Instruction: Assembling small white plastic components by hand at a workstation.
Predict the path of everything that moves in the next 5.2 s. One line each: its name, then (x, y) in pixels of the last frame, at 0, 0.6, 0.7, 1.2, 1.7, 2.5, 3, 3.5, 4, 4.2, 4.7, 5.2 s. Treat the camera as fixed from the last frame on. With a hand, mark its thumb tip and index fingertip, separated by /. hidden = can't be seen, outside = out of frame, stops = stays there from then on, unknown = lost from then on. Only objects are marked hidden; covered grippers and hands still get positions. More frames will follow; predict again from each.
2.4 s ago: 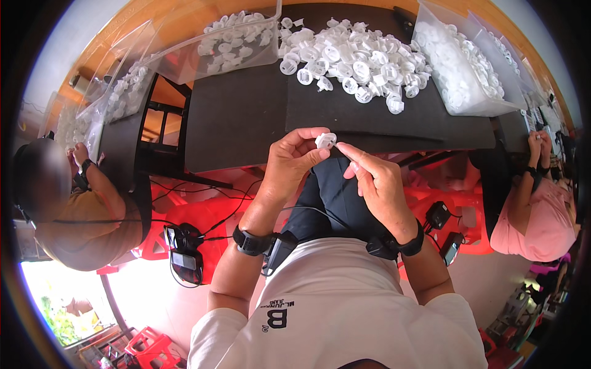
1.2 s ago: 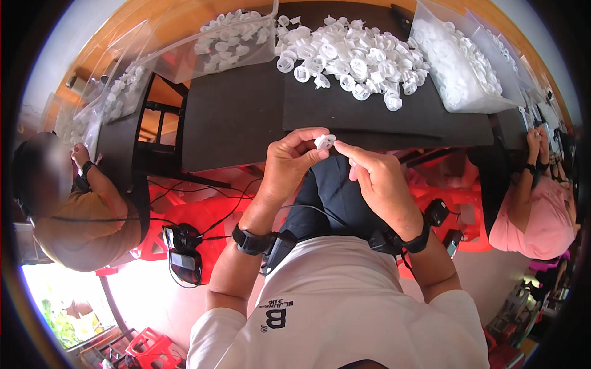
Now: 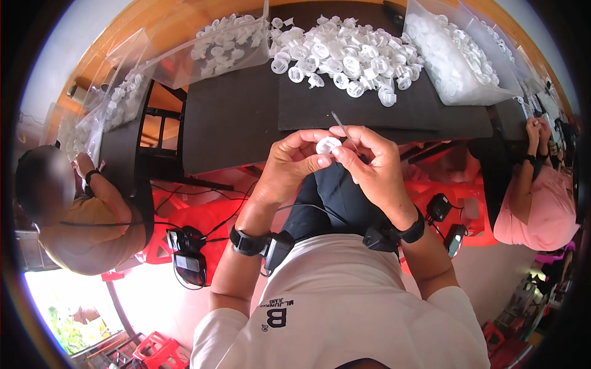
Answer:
small white plastic cap: (328, 146) (320, 136) (319, 136) (319, 136) (319, 135) (319, 136) (320, 137) (319, 136) (321, 139) (322, 140) (321, 139) (317, 138)
thin metal hand tool: (346, 134) (331, 146) (331, 146) (330, 146) (329, 144) (329, 146) (331, 144) (329, 146) (329, 147) (329, 147) (334, 144) (339, 141)
left hand: (328, 158)/(331, 135) (324, 151)/(321, 127) (324, 150)/(321, 126) (324, 150)/(320, 127) (323, 149)/(320, 126) (323, 150)/(320, 128) (324, 150)/(320, 128) (324, 150)/(320, 127) (325, 151)/(321, 129) (325, 151)/(323, 130) (324, 153)/(322, 130) (316, 149)/(315, 125)
right hand: (336, 151)/(334, 126) (350, 162)/(335, 138) (350, 162)/(335, 137) (347, 161)/(332, 138) (346, 159)/(333, 137) (347, 161)/(331, 138) (354, 160)/(336, 137) (350, 162)/(333, 139) (353, 162)/(334, 140) (352, 165)/(337, 143) (349, 166)/(334, 143) (361, 160)/(346, 137)

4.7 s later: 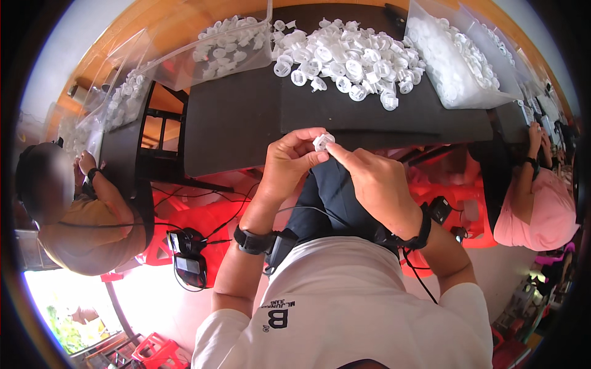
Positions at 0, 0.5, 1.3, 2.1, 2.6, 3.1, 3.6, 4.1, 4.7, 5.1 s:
small white plastic cap: (323, 142) (319, 141) (324, 142) (324, 137) (323, 143) (324, 141) (206, 16) hidden hidden hidden
small white plastic cap: (318, 84) (318, 84) (318, 84) (318, 84) (318, 84) (318, 84) (318, 84) (319, 85) (342, 121) (342, 139)
thin metal hand tool: (336, 147) (342, 144) (336, 146) (339, 140) (335, 144) (334, 142) (360, 115) (363, 109) (350, 109) (360, 130)
left hand: (325, 156)/(323, 133) (318, 152)/(317, 128) (327, 154)/(323, 133) (328, 149)/(324, 129) (327, 153)/(324, 131) (327, 152)/(325, 131) (213, 29)/(203, 14) (318, 94)/(318, 84) (332, 129)/(340, 117) (336, 148)/(336, 128)
right hand: (350, 169)/(336, 147) (363, 163)/(348, 140) (356, 165)/(342, 143) (361, 157)/(346, 138) (355, 159)/(342, 142) (355, 163)/(342, 142) (364, 126)/(360, 109) (360, 121)/(356, 112) (350, 122)/(339, 117) (347, 145)/(347, 145)

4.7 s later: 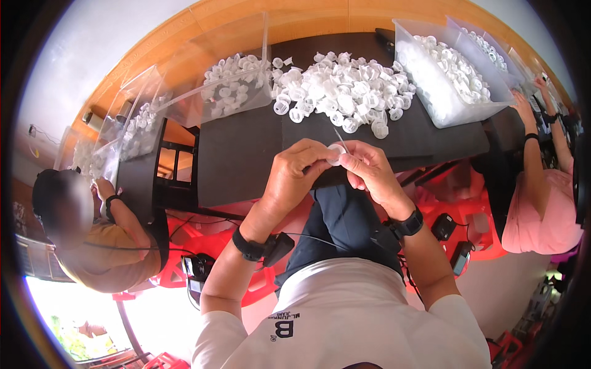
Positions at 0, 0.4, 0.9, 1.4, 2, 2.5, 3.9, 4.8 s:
small white plastic cap: (335, 154) (336, 171) (333, 186) (331, 190) stops
thin metal hand tool: (343, 142) (352, 161) (345, 168) (345, 175) (341, 179) (339, 187) (349, 176) (355, 183)
left hand: (327, 162)/(333, 151) (331, 179)/(330, 161) (327, 184)/(327, 171) (325, 189)/(326, 177) (326, 190)/(328, 179) (323, 192)/(327, 186) (331, 186)/(332, 173) (336, 196)/(335, 182)
right hand: (342, 155)/(334, 150) (340, 176)/(341, 175) (334, 197)/(336, 179) (333, 200)/(333, 181) (335, 198)/(333, 181) (333, 202)/(333, 185) (335, 199)/(343, 181) (335, 201)/(341, 186)

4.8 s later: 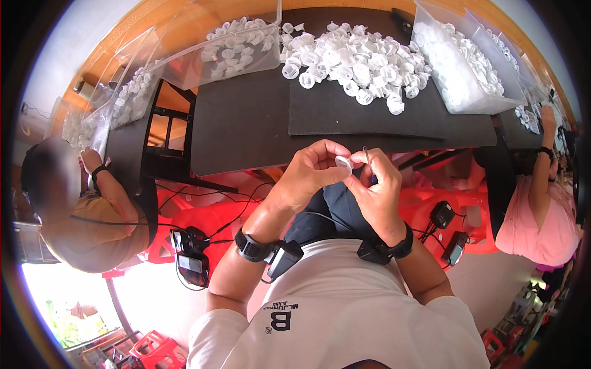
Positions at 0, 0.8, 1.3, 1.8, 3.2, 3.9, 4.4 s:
small white plastic cap: (344, 165) (347, 167) (339, 154) (339, 148) (325, 139) (335, 144) (341, 144)
thin metal hand tool: (368, 158) (366, 167) (372, 143) (370, 132) (337, 142) (346, 146) (370, 132)
left hand: (347, 170)/(346, 154) (349, 170)/(347, 157) (339, 160)/(339, 146) (338, 157)/(339, 140) (325, 148)/(324, 130) (335, 152)/(335, 135) (340, 156)/(343, 132)
right hand: (343, 175)/(352, 159) (346, 170)/(355, 159) (343, 166)/(345, 150) (349, 152)/(350, 140) (357, 159)/(341, 138) (369, 161)/(353, 143) (349, 149)/(346, 132)

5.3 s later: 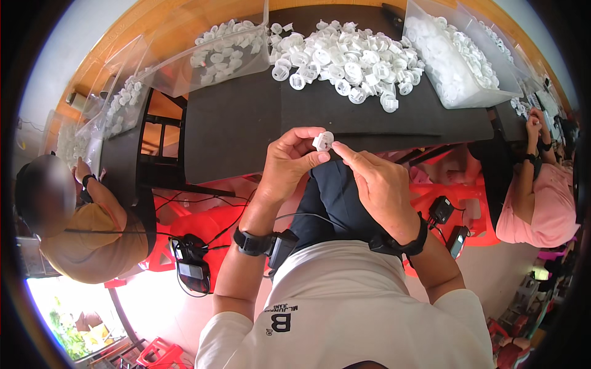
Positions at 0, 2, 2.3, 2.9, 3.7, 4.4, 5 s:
small white plastic cap: (323, 141) (326, 141) (326, 143) (334, 150) (335, 152) (336, 152) (207, 19)
thin metal hand tool: (333, 148) (334, 148) (335, 148) (354, 140) (349, 156) (347, 154) (358, 146)
left hand: (327, 156)/(323, 131) (332, 154)/(326, 132) (330, 155)/(326, 134) (334, 158)/(335, 136) (335, 161)/(336, 138) (339, 163)/(339, 141) (216, 30)/(210, 8)
right hand: (356, 166)/(339, 141) (356, 166)/(339, 143) (358, 164)/(341, 144) (349, 156)/(345, 127) (369, 176)/(353, 152) (370, 172)/(352, 150) (363, 153)/(357, 132)

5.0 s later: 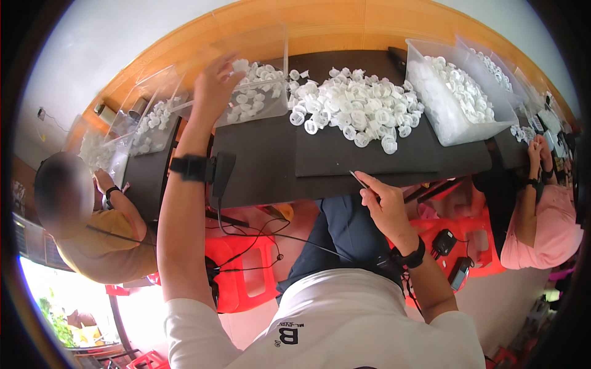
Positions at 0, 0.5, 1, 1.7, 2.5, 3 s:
small white plastic cap: (296, 118) (302, 117) (340, 176) (346, 192) (346, 202) (345, 208)
thin metal hand tool: (362, 183) (361, 187) (360, 172) (356, 184) (351, 198) (353, 202)
left hand: (246, 76)/(241, 55) (311, 128)/(314, 115) (334, 176)/(336, 170) (342, 193)/(346, 185) (342, 203)/(342, 196) (341, 205)/(340, 196)
right hand: (366, 189)/(361, 171) (364, 198)/(358, 179) (345, 189)/(350, 161) (349, 203)/(353, 183) (347, 210)/(351, 196) (345, 219)/(349, 201)

